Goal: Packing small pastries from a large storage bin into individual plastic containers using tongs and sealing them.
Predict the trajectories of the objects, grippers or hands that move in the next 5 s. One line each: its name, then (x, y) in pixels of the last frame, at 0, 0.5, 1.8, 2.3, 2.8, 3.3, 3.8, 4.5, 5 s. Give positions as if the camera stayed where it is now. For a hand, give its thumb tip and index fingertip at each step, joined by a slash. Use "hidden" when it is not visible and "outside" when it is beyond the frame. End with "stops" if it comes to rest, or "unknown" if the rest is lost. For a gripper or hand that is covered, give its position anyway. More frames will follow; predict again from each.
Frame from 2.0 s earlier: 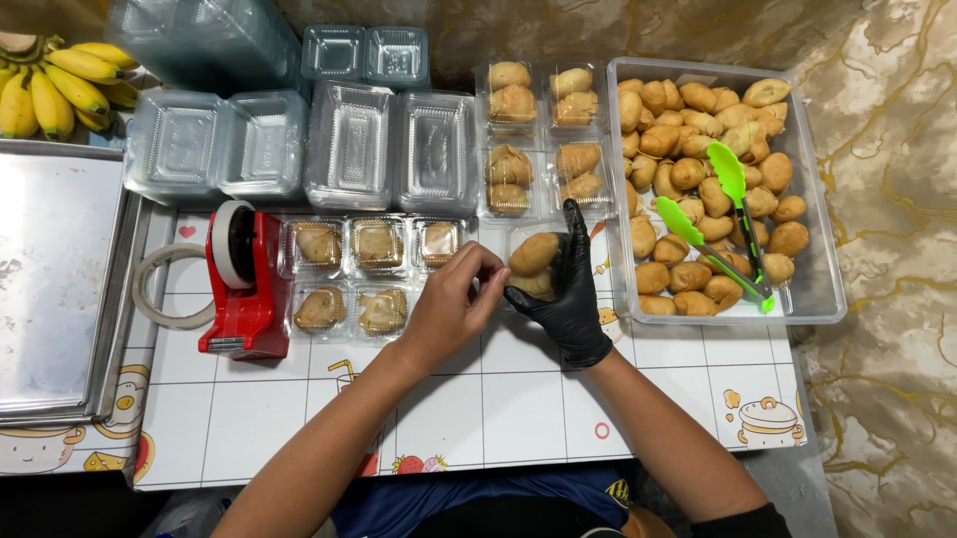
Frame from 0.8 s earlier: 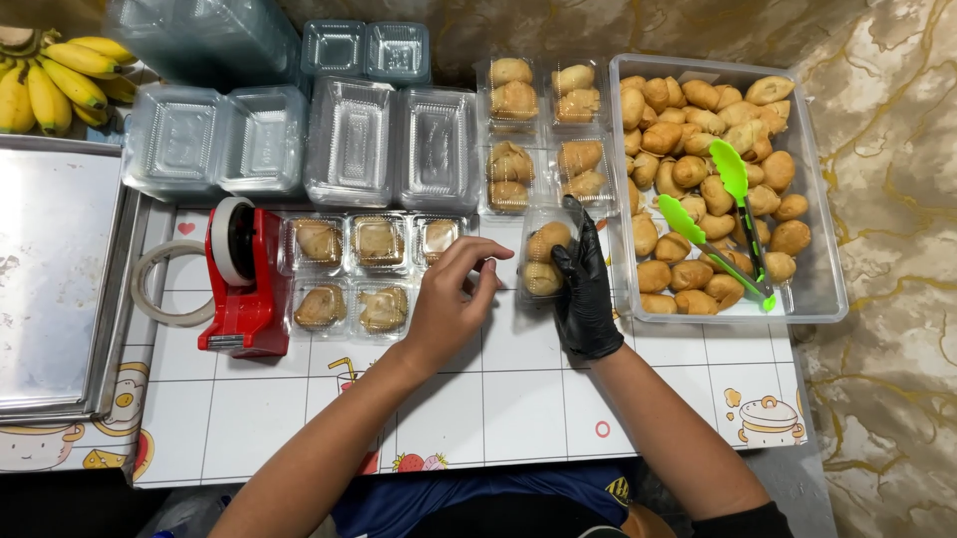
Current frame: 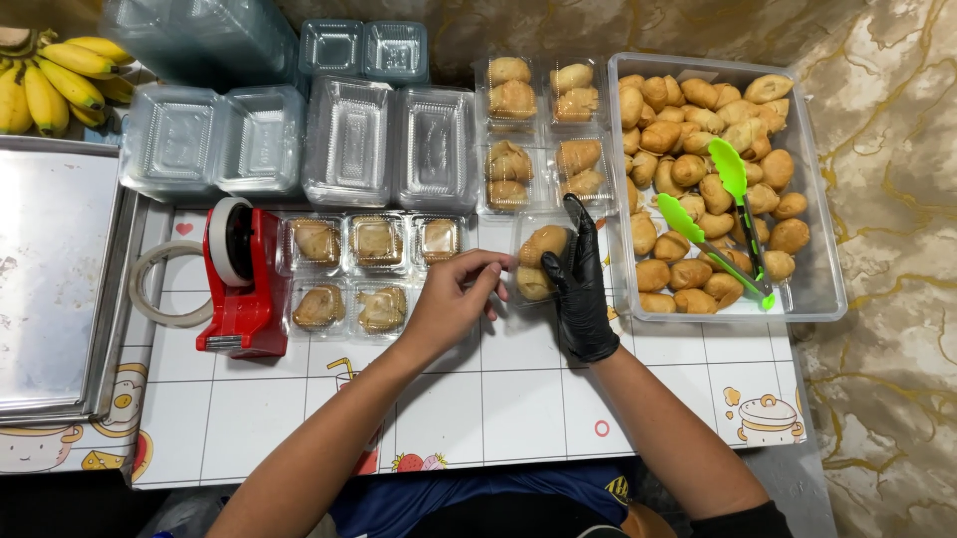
clear clamshell container with two pastries: (541, 260) (536, 255) (525, 216) (520, 191) (514, 183) (515, 169) stops
left hand: (495, 270)/(515, 264) (503, 265)/(495, 286) (499, 267)/(510, 262) (509, 280)/(521, 245) (509, 286)/(521, 245) (513, 289)/(523, 245) (511, 282)/(524, 251) (510, 282)/(519, 277) (509, 280)/(516, 281)
right hand: (547, 238)/(586, 195) (538, 242)/(567, 198) (537, 242)/(551, 223) (542, 244)/(545, 231) (532, 247)/(530, 222) (528, 251)/(530, 216) (527, 256)/(530, 218) (533, 249)/(530, 223) (549, 234)/(543, 274)

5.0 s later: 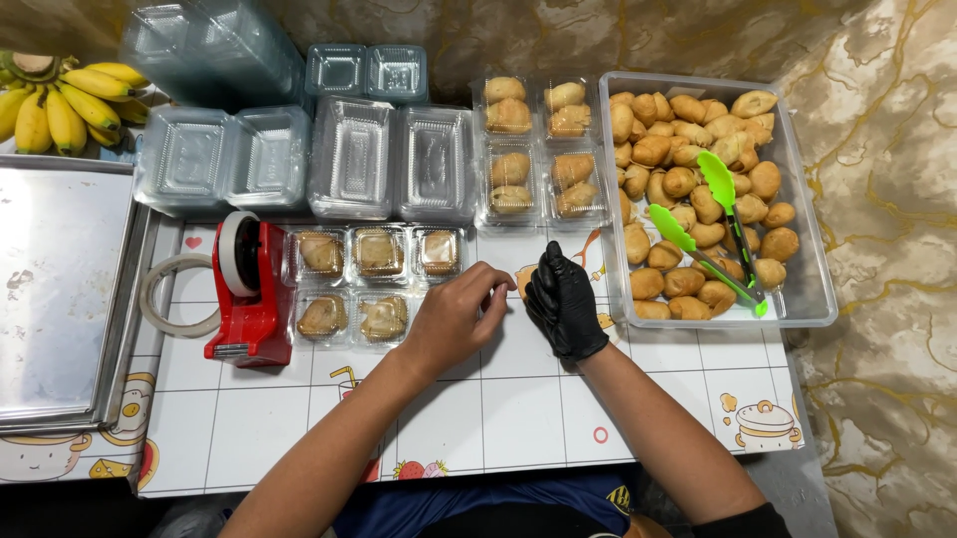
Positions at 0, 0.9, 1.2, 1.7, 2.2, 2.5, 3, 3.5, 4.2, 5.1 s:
clear plastic clamshell container: (226, 154) (226, 154) (226, 154) (226, 154) (227, 153) (227, 152) (237, 137) (502, 233) (525, 242) (488, 250)
left hand: (505, 289)/(512, 290) (489, 270)/(478, 292) (437, 248)/(437, 256) (283, 198)/(268, 172) (283, 193)/(278, 184) (269, 182)/(262, 176) (244, 157)/(237, 127) (484, 277)/(490, 284) (494, 306)/(480, 244) (471, 273)/(483, 271)
right hand: (544, 245)/(539, 283) (560, 237)/(568, 286) (563, 236)/(564, 283) (558, 241)/(560, 280) (556, 239)/(560, 280) (552, 241)/(559, 280) (549, 240)/(557, 285) (541, 258)/(528, 272) (527, 272)/(510, 279) (512, 274)/(511, 255)

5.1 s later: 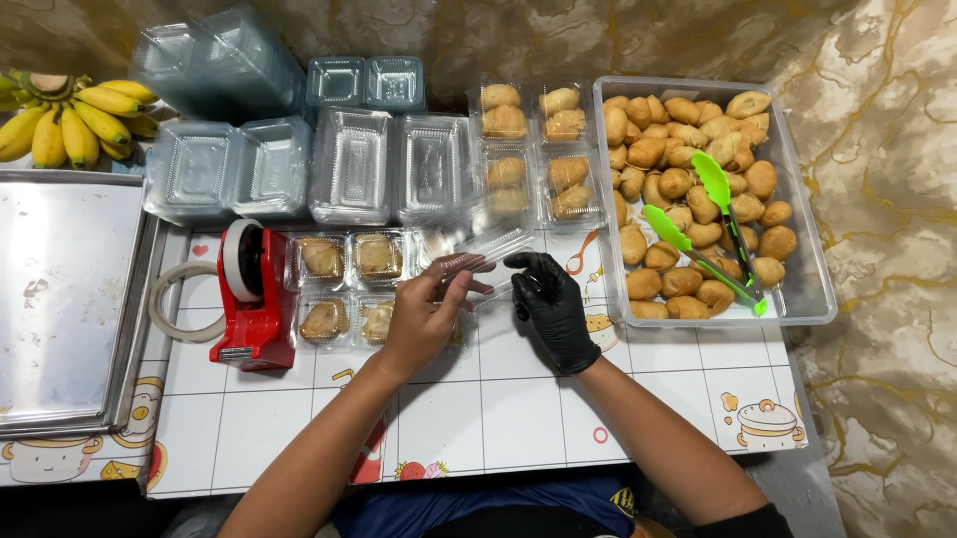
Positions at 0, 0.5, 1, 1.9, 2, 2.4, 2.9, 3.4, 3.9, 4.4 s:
clear plastic clamshell container: (481, 251) (463, 242) (505, 281) (509, 301) (508, 301) (508, 301) (509, 301) (510, 301) (511, 300) (506, 291)
green tongs: (716, 248) (716, 248) (716, 248) (719, 248) (719, 248) (759, 234) (720, 283) (717, 275) (716, 272) (714, 255)
left hand: (468, 275)/(481, 272) (429, 252)/(453, 257) (444, 260)/(471, 270) (463, 271)/(484, 280) (464, 271)/(485, 282) (465, 273)/(485, 283) (464, 274)/(485, 286) (468, 278)/(489, 288) (469, 279)/(488, 288) (474, 275)/(464, 287)
right hand: (511, 276)/(509, 257) (518, 280)/(506, 263) (579, 263)/(568, 248) (680, 258)/(740, 187) (679, 258)/(738, 185) (730, 256)/(756, 196) (661, 302)/(695, 249) (659, 283)/(687, 246) (662, 273)/(686, 243) (692, 259)/(694, 236)

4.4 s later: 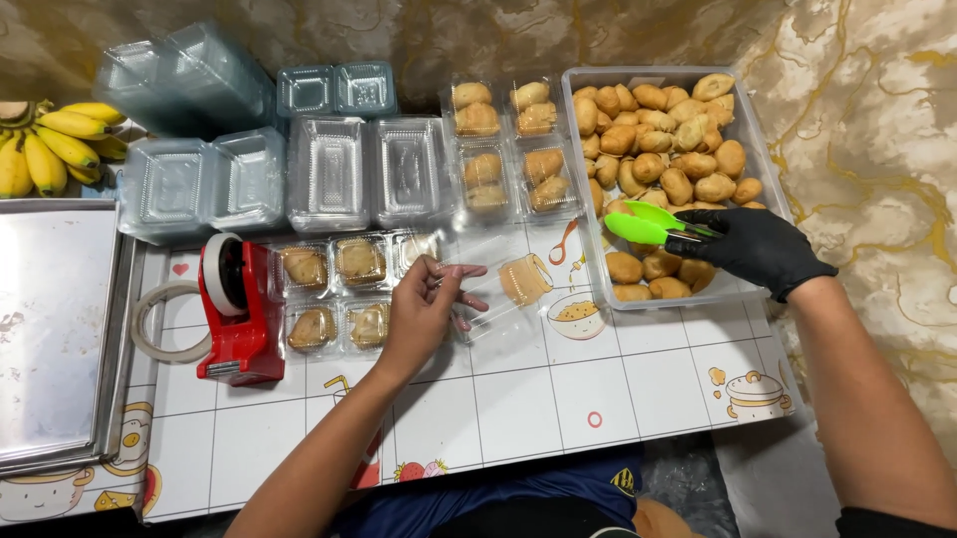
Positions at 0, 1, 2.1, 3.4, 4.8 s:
clear plastic clamshell container: (490, 284) (477, 279) (477, 278) (471, 277) (465, 275)
green tongs: (691, 235) (633, 267) (577, 278) (579, 290) (826, 244)
golden oval pastry: (619, 215) (549, 253) (499, 256) (490, 250) (487, 253)
left hand: (459, 271)/(450, 284) (458, 268)/(483, 266) (459, 276)/(461, 296) (457, 279)/(457, 300) (449, 273)/(442, 283)
right hand: (670, 240)/(670, 217) (633, 296)/(619, 252) (562, 297)/(559, 246) (566, 303)/(548, 268) (798, 274)/(818, 215)

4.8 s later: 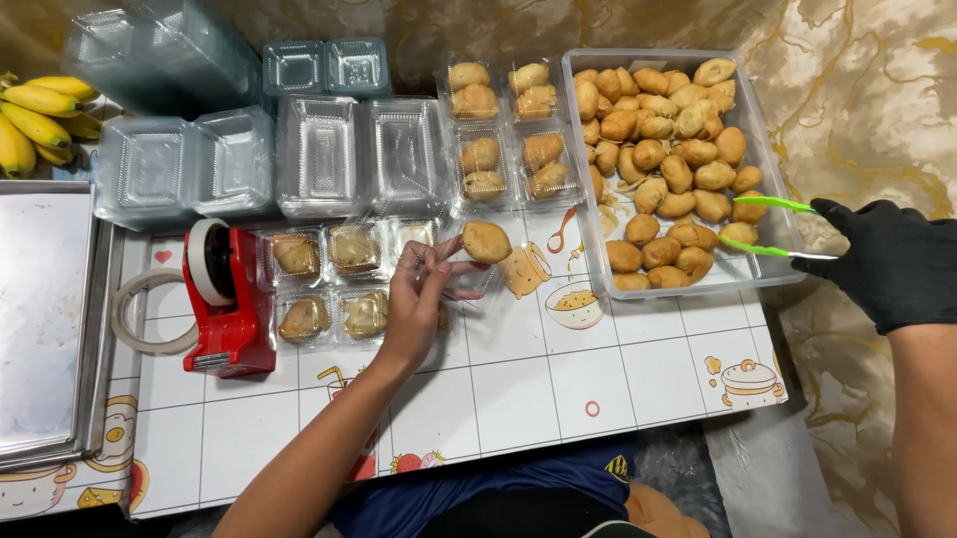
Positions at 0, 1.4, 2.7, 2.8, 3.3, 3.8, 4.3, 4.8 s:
green tongs: (825, 235) (711, 218) (714, 225) (706, 233) (613, 266) (597, 273) (607, 277) (596, 298)
golden oval pastry: (486, 242) (490, 245) (488, 234) (490, 234) (495, 232) (499, 236) (499, 236) (509, 251)
golden brown oval pastry: (641, 230) (620, 211) (628, 207) (616, 216) (512, 271) (493, 278) (489, 278) (488, 288)
left hand: (447, 263)/(440, 273) (452, 265)/(439, 273) (452, 261)/(467, 235) (455, 266)/(464, 233) (466, 271)/(476, 265) (470, 279)/(481, 278) (466, 279)/(480, 269) (452, 282)/(458, 285)
right hand: (796, 264)/(818, 205) (677, 242)/(685, 191) (701, 249)/(698, 206) (699, 252)/(688, 208) (606, 299)/(596, 241) (582, 308)/(565, 243) (590, 318)/(579, 245) (583, 325)/(571, 282)

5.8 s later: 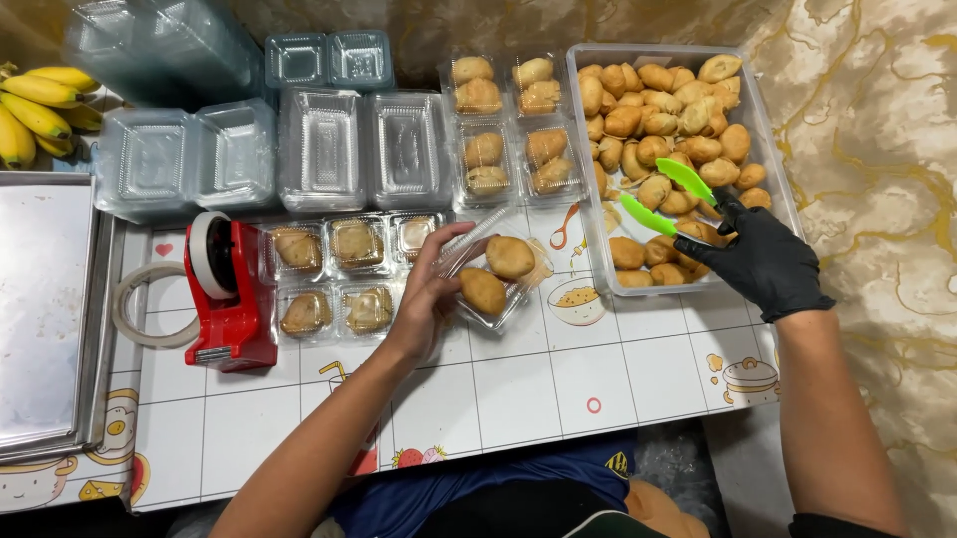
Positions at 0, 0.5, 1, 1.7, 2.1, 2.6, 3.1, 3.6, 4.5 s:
clear plastic clamshell container: (489, 271) (498, 278) (502, 281) (510, 292) (502, 288) (493, 287) (490, 285) (496, 299) (493, 294)
golden oval pastry: (510, 257) (515, 261) (521, 269) (531, 286) (522, 282) (513, 284) (509, 281) (517, 298) (514, 291)
golden brown oval pastry: (481, 290) (482, 293) (486, 296) (492, 306) (483, 298) (471, 291) (469, 290) (476, 301) (473, 296)
left hand: (454, 286)/(473, 228) (469, 283)/(485, 249) (483, 292)/(484, 246) (492, 312)/(502, 254) (479, 301)/(478, 234) (467, 291)/(456, 223) (463, 290)/(453, 224) (477, 304)/(472, 234) (472, 298)/(466, 230)
right hand: (672, 240)/(705, 194) (679, 260)/(710, 185) (678, 253)/(704, 183) (543, 252)/(544, 241) (537, 241)/(540, 270) (528, 238)/(520, 237) (538, 238)/(533, 236) (532, 247)/(532, 256) (533, 251)/(532, 252)

